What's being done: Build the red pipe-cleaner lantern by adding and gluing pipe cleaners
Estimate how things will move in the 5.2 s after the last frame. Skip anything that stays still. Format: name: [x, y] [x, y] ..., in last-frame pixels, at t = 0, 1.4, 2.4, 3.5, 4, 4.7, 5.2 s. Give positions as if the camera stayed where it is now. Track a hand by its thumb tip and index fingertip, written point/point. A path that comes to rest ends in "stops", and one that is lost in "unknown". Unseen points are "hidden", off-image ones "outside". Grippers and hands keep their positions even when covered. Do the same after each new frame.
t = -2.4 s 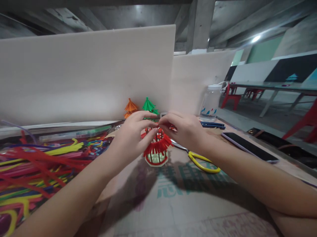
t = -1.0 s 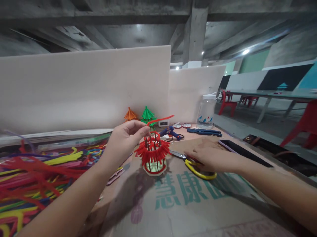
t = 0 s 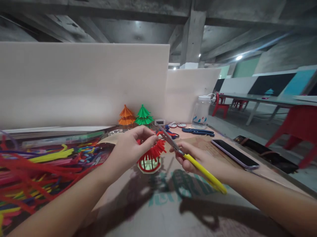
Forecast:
scissors with red and yellow handles: [184, 155] [184, 160] [184, 159] [179, 159] stops
blue hot glue gun: [169, 131] [169, 131] [169, 131] [167, 129] [178, 110] [167, 126] [166, 127]
red pipe cleaner: [165, 134] [172, 136] [163, 141] [163, 141] [163, 141] hidden hidden
left hand: [158, 137]/[155, 141] [161, 146]/[161, 151] [133, 123]/[139, 124] [148, 164]/[150, 149] [148, 164]/[146, 145] [147, 162]/[144, 150] [146, 163]/[144, 148]
right hand: [178, 165]/[170, 153] [183, 172]/[169, 159] [185, 164]/[185, 162] [170, 134]/[169, 131] [173, 120]/[171, 117] [164, 134]/[173, 136] [163, 138]/[170, 136]

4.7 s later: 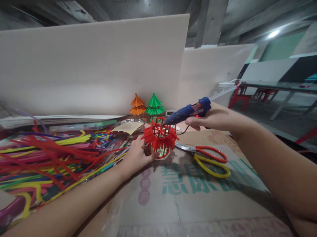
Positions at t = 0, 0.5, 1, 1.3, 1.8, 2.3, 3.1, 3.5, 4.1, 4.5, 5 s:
blue hot glue gun: [191, 111] [190, 113] [189, 113] [189, 113] [192, 110] [194, 108] [192, 110] [192, 110] [192, 110] [193, 111] [187, 118]
left hand: [159, 152]/[156, 139] [158, 153]/[156, 138] [158, 152]/[156, 138] [158, 152]/[156, 139] [159, 152]/[156, 139] [158, 151]/[157, 139] [158, 151]/[157, 139] [159, 152]/[157, 138] [159, 151]/[157, 139] [159, 151]/[157, 139] [158, 161]/[160, 147]
right hand: [182, 124]/[191, 126] [180, 127]/[187, 126] [180, 126]/[184, 124] [181, 127]/[183, 125] [183, 122]/[184, 125] [184, 119]/[195, 125] [183, 120]/[186, 122] [183, 121]/[188, 123] [182, 120]/[184, 120] [184, 121]/[192, 128] [183, 123]/[186, 124]

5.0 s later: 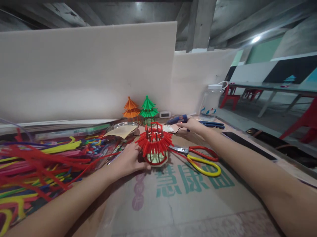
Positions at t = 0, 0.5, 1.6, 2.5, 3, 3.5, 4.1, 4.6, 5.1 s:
left hand: [152, 164]/[154, 149] [130, 141]/[130, 145] [152, 131]/[151, 134] [152, 138]/[152, 133] [152, 129]/[152, 131] [151, 131]/[150, 125] [151, 137]/[150, 138] [152, 137]/[149, 140] [151, 137]/[148, 140]
right hand: [176, 124]/[180, 125] [175, 126]/[177, 124] [161, 130]/[158, 131] [159, 127]/[159, 130] [157, 128]/[157, 131] [152, 124]/[152, 127] [153, 126]/[153, 129] stops

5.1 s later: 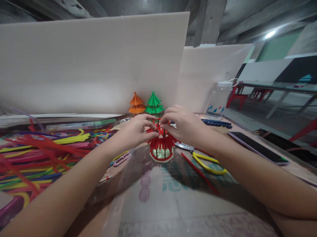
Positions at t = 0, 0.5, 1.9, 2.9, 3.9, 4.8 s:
left hand: [158, 133]/[156, 136] [159, 134]/[157, 136] [160, 127]/[161, 126] [161, 127]/[160, 128] [140, 118]/[137, 122] [142, 134]/[141, 134]
right hand: [161, 124]/[160, 127] [171, 127]/[170, 131] [164, 133]/[159, 135] [164, 134]/[160, 137] [176, 120]/[175, 125] [188, 150]/[185, 147]

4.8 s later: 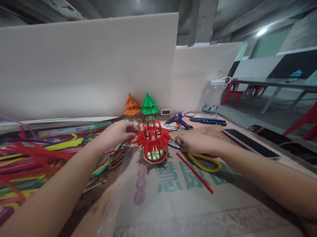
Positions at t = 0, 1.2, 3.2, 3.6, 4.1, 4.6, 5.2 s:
scissors with red and yellow handles: [191, 154] [194, 142] [202, 143] stops
red pipe cleaner: [195, 172] [195, 172] [195, 172] [195, 172] [200, 178] stops
left hand: [137, 136]/[136, 136] [145, 133]/[144, 128] [149, 144]/[151, 125] [144, 134]/[141, 132] [181, 174]/[185, 171] [179, 171]/[178, 173] [178, 170]/[177, 172]
right hand: [183, 149]/[180, 146] [183, 155]/[182, 158] [276, 147]/[260, 156] [186, 113]/[192, 122] [193, 117]/[195, 132] [181, 140]/[179, 139] [214, 102]/[214, 118]

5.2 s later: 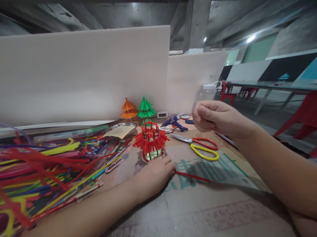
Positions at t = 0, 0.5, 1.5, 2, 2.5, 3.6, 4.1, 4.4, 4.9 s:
red pipe cleaner: [192, 176] [188, 181] [188, 181] [188, 181] [188, 181] [180, 197] [166, 192] [182, 169] [203, 137]
left hand: [174, 171]/[173, 173] [176, 159]/[176, 154] [164, 145]/[168, 148] [165, 152]/[174, 145] [146, 131]/[138, 147] [172, 168]/[172, 172] [173, 166]/[173, 173] [180, 168]/[180, 179] [180, 182]/[172, 198]
right hand: [199, 107]/[201, 121] [176, 129]/[172, 127] [183, 157]/[152, 131] [190, 116]/[186, 117] [180, 129]/[178, 133] [173, 158]/[175, 162] [181, 172]/[180, 175] [182, 168]/[178, 169] [205, 138]/[202, 145]

